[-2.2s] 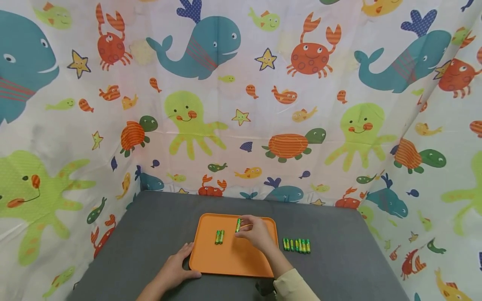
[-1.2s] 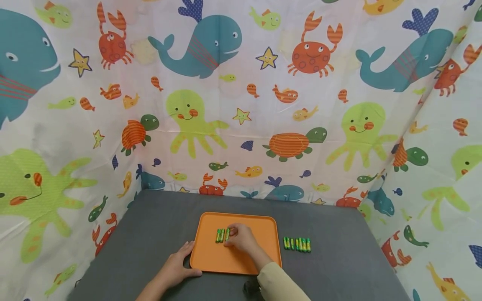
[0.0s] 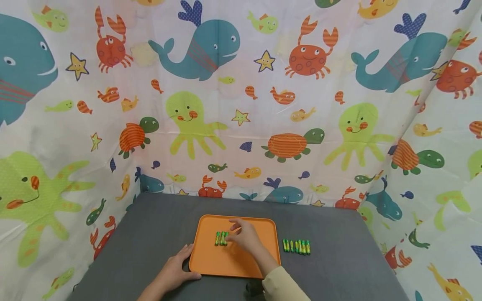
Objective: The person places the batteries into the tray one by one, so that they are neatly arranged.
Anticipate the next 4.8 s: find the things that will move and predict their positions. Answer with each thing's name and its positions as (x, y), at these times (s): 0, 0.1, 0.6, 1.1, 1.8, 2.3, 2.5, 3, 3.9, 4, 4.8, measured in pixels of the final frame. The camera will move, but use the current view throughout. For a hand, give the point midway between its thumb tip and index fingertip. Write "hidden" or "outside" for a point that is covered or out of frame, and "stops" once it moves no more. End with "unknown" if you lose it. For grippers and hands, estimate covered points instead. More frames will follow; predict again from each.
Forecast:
right hand: (229, 227) (231, 225) (244, 220) (260, 219) (286, 225) (300, 234) (304, 240) (307, 247) (311, 249) (312, 250) (308, 239)

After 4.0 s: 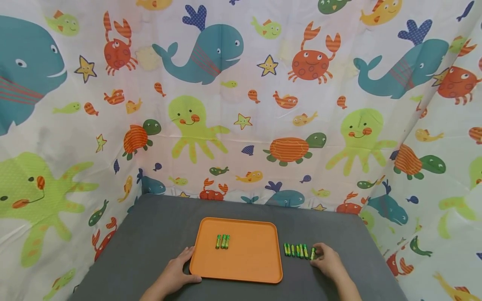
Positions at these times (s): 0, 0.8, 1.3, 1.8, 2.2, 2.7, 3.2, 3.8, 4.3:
green and yellow battery: (313, 253) (309, 243) (298, 235) (286, 227) (274, 229) (261, 230) (251, 230) (239, 237) (233, 240)
right hand: (312, 253) (309, 242) (298, 234) (285, 227) (274, 228) (262, 230) (252, 229) (240, 235) (234, 239)

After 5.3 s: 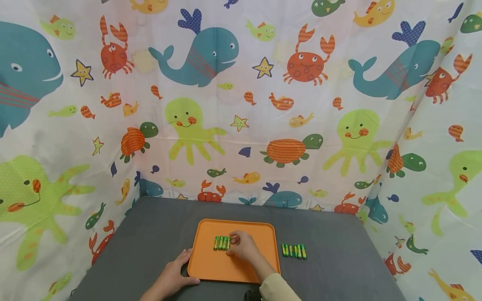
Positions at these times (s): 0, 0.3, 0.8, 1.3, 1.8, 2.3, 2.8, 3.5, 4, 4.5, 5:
right hand: (229, 242) (232, 239) (237, 231) (245, 227) (258, 228) (271, 229) (284, 231) (301, 246) (304, 250) stops

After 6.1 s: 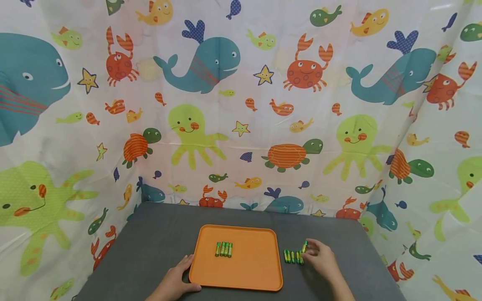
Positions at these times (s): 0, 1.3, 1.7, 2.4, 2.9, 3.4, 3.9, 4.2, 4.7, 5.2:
green and yellow battery: (304, 247) (272, 238) (260, 239) (243, 244) (238, 249) (234, 249) stops
right hand: (305, 246) (272, 237) (260, 239) (245, 244) (238, 248) (236, 248) (234, 247) (237, 244) (245, 240) (265, 239)

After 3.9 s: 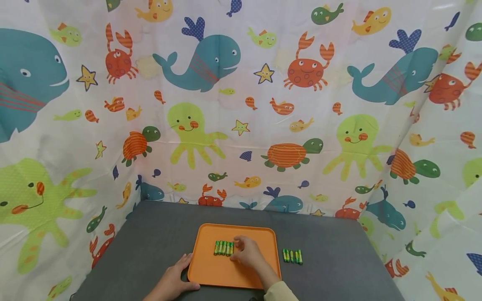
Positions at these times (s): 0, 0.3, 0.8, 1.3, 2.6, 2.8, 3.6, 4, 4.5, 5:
green and yellow battery: (300, 257) (300, 257) (300, 257) (300, 257) (300, 257) (301, 256) (287, 247) stops
right hand: (233, 246) (236, 243) (245, 239) (264, 238) (298, 255) (299, 256) (297, 250) (289, 249) (283, 253) (284, 250)

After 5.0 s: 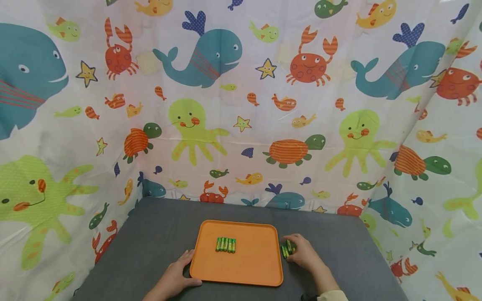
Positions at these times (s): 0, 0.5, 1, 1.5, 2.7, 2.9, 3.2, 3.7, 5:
green and yellow battery: (289, 246) (289, 245) (290, 240) (278, 235) (241, 245) stops
right hand: (286, 247) (289, 243) (289, 239) (279, 233) (241, 242) (239, 244) (239, 243) (259, 237) (299, 251)

